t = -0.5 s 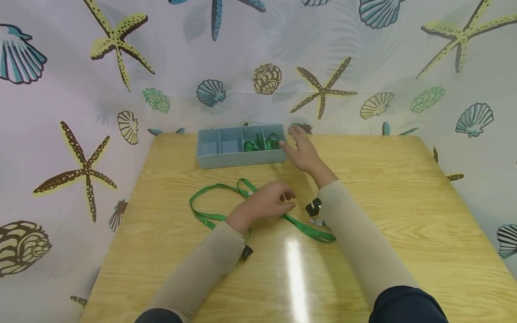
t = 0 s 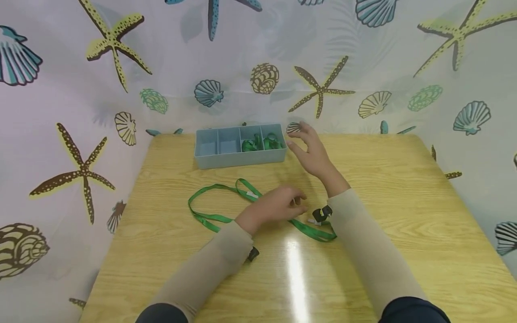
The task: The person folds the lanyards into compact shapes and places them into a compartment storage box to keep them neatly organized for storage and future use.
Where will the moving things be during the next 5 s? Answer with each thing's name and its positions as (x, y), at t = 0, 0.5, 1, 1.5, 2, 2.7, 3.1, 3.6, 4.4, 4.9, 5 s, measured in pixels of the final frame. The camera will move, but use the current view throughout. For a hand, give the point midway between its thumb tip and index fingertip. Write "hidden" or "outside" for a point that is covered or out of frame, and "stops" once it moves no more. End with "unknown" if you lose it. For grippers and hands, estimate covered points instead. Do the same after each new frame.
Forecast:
green lanyard with white clip: (296, 224) (296, 224) (296, 224) (316, 228) (317, 229) (314, 224) (314, 203) (315, 194) (311, 195) (308, 199) (309, 199)
left hand: (306, 202) (314, 208) (317, 214) (316, 221) (313, 220) (311, 200) (306, 179) (301, 168) (297, 167) stops
right hand: (289, 140) (295, 140) (298, 143) (299, 145) (298, 147) (298, 158) (301, 158) stops

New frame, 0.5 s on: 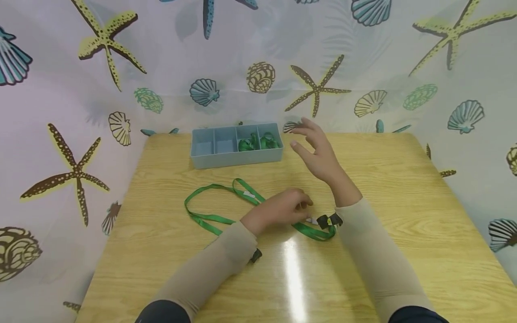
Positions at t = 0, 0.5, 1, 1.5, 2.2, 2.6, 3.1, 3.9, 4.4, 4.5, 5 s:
green lanyard with white clip: (298, 227) (298, 227) (313, 229) (313, 230) (311, 226) (310, 205) (312, 196) (308, 197) (305, 201) (305, 201) (314, 198)
left hand: (311, 207) (314, 213) (313, 220) (309, 220) (308, 199) (302, 179) (297, 167) (294, 167) (291, 167) (291, 166) (286, 162)
right hand: (292, 139) (294, 142) (296, 144) (295, 147) (295, 157) (298, 157) (300, 159) (299, 161) (300, 160) (301, 161) (302, 164)

